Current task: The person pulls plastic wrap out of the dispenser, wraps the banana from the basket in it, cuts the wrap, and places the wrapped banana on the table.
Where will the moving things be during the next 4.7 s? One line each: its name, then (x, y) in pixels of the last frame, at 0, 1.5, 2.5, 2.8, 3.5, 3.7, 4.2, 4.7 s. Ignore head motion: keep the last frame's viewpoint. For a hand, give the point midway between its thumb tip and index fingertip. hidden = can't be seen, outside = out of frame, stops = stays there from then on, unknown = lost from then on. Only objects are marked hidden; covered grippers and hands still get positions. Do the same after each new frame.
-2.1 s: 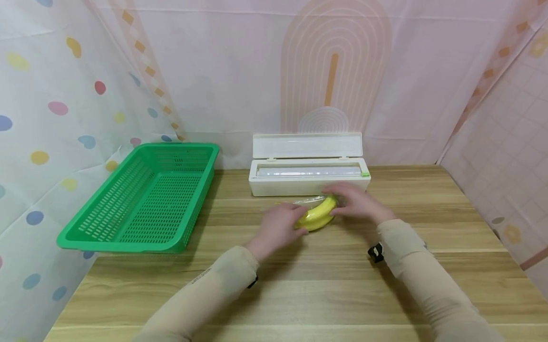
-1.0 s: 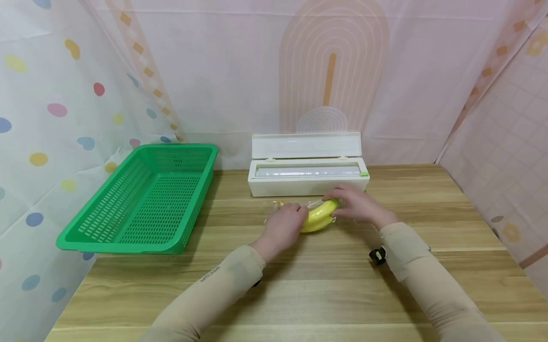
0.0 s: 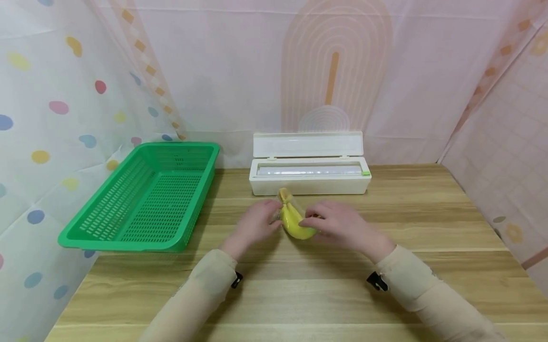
bunch of yellow bananas in plastic wrap: (295, 223) (298, 236) stops
left hand: (270, 214) (268, 209) (275, 203) (279, 203) (281, 207) (282, 206) (284, 207) (286, 211)
right hand: (294, 231) (294, 208) (282, 198) (282, 201) (286, 205) (288, 205) (291, 206) (291, 210)

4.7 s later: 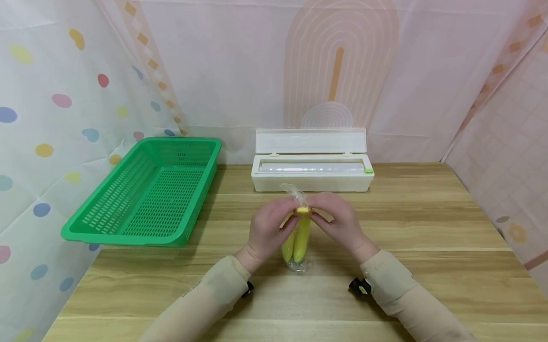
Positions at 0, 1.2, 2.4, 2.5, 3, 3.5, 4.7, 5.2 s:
left hand: (287, 208) (293, 215) (295, 218) (296, 220) (297, 226) (296, 232) stops

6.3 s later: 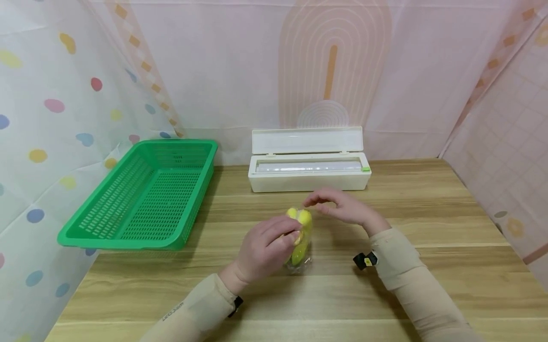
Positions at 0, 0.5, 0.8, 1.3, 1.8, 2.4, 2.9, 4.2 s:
bunch of yellow bananas in plastic wrap: (300, 234) (299, 234) (298, 233) (298, 231) (297, 229) (299, 211) (298, 210) (301, 218)
left hand: (284, 233) (281, 235) (281, 235) (279, 234) (277, 225) (272, 215) (267, 216) (267, 226)
right hand: (295, 206) (292, 221) (287, 225) (284, 223) (282, 219) (282, 209) (279, 207) (297, 207)

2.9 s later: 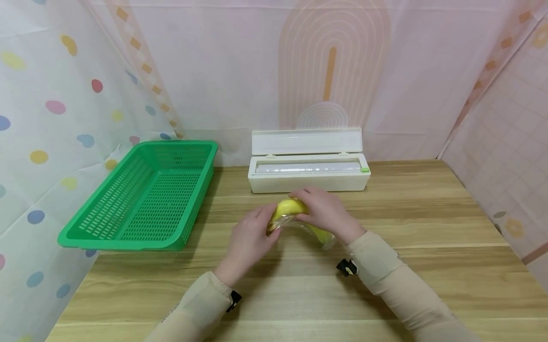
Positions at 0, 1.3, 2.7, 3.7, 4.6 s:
bunch of yellow bananas in plastic wrap: (298, 211) (300, 218) (311, 223) (295, 226) (297, 232)
left hand: (267, 216) (266, 227) (299, 220) (293, 209) (288, 210)
right hand: (279, 208) (297, 208) (313, 233) (311, 205) (289, 208)

